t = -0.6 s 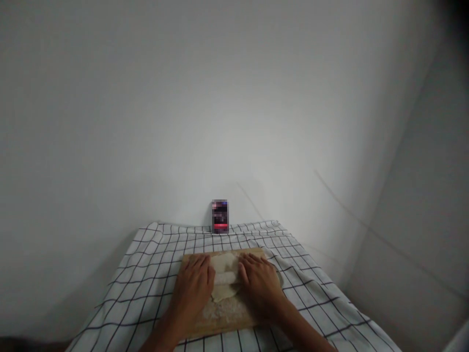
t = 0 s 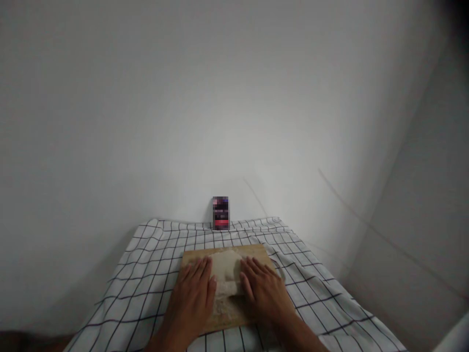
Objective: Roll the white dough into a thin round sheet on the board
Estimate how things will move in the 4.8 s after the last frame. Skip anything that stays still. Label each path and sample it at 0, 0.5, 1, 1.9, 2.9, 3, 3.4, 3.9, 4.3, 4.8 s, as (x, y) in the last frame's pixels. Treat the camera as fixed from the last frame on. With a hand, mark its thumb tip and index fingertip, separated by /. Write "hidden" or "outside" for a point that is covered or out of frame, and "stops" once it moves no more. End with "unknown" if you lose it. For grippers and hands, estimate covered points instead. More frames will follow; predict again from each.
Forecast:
pale wooden rolling pin: (227, 287) (228, 277) (228, 285) (229, 287) (225, 266) (226, 265) (227, 278) (226, 263) (224, 255) (226, 262)
left hand: (214, 282)/(215, 262) (214, 263)/(214, 252) (215, 279)/(216, 261) (216, 282)/(217, 263) (212, 249)/(210, 244) (213, 251)/(211, 244) (214, 264)/(215, 255) (211, 247)/(211, 250) (211, 236)/(208, 243) (211, 248)/(211, 250)
right hand: (242, 276)/(239, 263) (241, 258)/(237, 253) (242, 272)/(238, 259) (243, 277)/(242, 264) (232, 239)/(233, 243) (234, 241)/(234, 245) (240, 265)/(238, 258) (233, 238)/(238, 250) (229, 231)/(235, 240) (236, 243)/(238, 248)

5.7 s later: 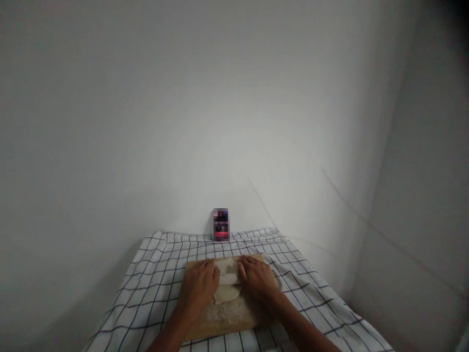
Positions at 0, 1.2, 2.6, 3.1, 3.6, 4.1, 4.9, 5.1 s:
pale wooden rolling pin: (228, 279) (225, 264) (225, 302) (250, 251) (237, 246) (233, 248) (237, 248) (241, 248)
left hand: (214, 269)/(217, 267) (214, 247)/(211, 256) (209, 309)/(213, 289) (216, 261)/(219, 260) (234, 268)/(237, 263) (246, 287)/(239, 268) (212, 288)/(229, 274) (211, 290)/(235, 282)
right hand: (240, 263)/(238, 266) (234, 245)/(237, 253) (242, 309)/(243, 297) (261, 266)/(264, 269) (246, 255)/(249, 262) (244, 258)/(248, 264) (246, 258)/(250, 264) (248, 254)/(253, 263)

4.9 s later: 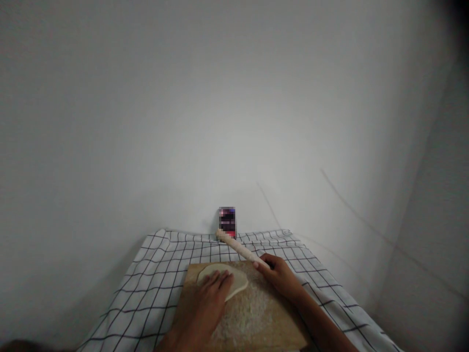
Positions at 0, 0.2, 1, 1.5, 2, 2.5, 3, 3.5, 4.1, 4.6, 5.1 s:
pale wooden rolling pin: (245, 252) (250, 252) (231, 291) (229, 268) (230, 268) (231, 274) (229, 265) (230, 266) (232, 281) (231, 286) (231, 270)
flat white dough sheet: (222, 282) (229, 286) (227, 290) stops
left hand: (215, 297)/(235, 281) (214, 299)/(242, 292) (214, 268)/(220, 267) (214, 247)/(213, 255) (213, 249)/(212, 255) (213, 264)/(215, 266) (215, 248)/(214, 250) (215, 249)/(214, 257) (216, 275)/(218, 264) (214, 277)/(218, 265) (217, 253)/(218, 250)
right hand: (255, 264)/(260, 271) (257, 260)/(263, 270) (246, 297)/(252, 293) (239, 249)/(242, 260) unknown

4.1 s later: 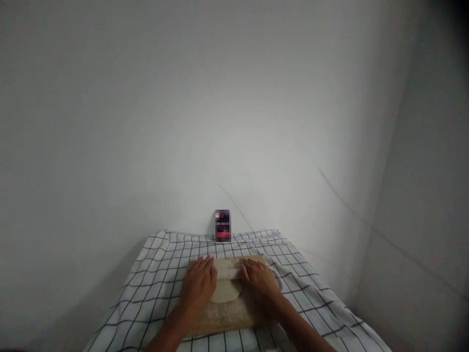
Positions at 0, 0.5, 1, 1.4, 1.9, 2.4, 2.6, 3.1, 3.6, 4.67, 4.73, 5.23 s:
pale wooden rolling pin: (228, 274) (227, 278) (226, 266) (226, 265) (226, 275) (227, 285) (226, 279) (226, 267) (227, 267) (226, 276) (227, 273) (227, 262)
left hand: (213, 269)/(215, 260) (212, 270)/(215, 261) (214, 251)/(215, 249) (213, 251)/(214, 252) (213, 269)/(214, 260) (215, 284)/(216, 270) (215, 272)/(214, 262) (215, 250)/(216, 254) (215, 251)/(216, 252) (214, 267)/(215, 260) (213, 263)/(215, 258) (212, 242)/(210, 247)
right hand: (242, 265)/(239, 268) (241, 266)/(239, 268) (239, 248)/(240, 256) (238, 249)/(239, 256) (241, 264)/(239, 268) (241, 277)/(239, 275) (239, 267)/(237, 266) (237, 248)/(237, 255) (237, 250)/(237, 255) (238, 261)/(238, 262) (237, 256)/(238, 259) (236, 242)/(239, 249)

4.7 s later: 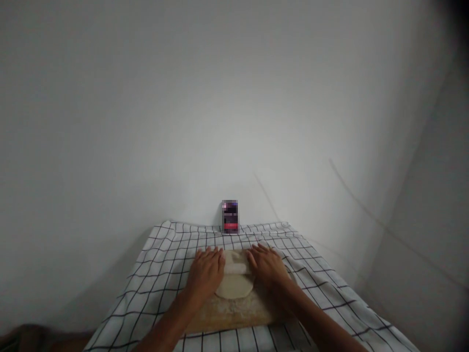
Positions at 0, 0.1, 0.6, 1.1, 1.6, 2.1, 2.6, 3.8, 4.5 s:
pale wooden rolling pin: (235, 268) (236, 265) (234, 253) (234, 260) (232, 279) (234, 265) (236, 260) (233, 264) (235, 268)
left hand: (222, 259)/(223, 252) (222, 254)/(223, 249) (218, 233)/(216, 238) (219, 248)/(222, 246) (218, 284)/(219, 263) (222, 254)/(220, 249) (223, 248)/(223, 242) (225, 246)/(225, 257) (232, 253)/(230, 262)
right hand: (248, 253)/(247, 254) (247, 247)/(247, 251) (243, 233)/(247, 241) unknown

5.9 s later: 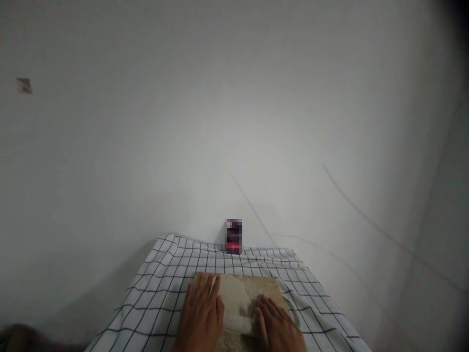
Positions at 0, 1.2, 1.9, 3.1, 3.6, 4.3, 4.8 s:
pale wooden rolling pin: (234, 324) (236, 313) (230, 293) (238, 328) (235, 297) (240, 316) (238, 296)
left hand: (218, 303)/(223, 281) (224, 288)/(225, 277) (220, 259)/(217, 254) (225, 332)/(226, 305) (226, 269)/(224, 267) (232, 312)/(232, 288) (230, 272)/(228, 273)
right hand: (258, 317)/(251, 307) (259, 300)/(254, 294) (243, 262)/(243, 271) (259, 319)/(253, 308) (250, 273)/(252, 284) (257, 301)/(251, 297) (250, 269)/(252, 282)

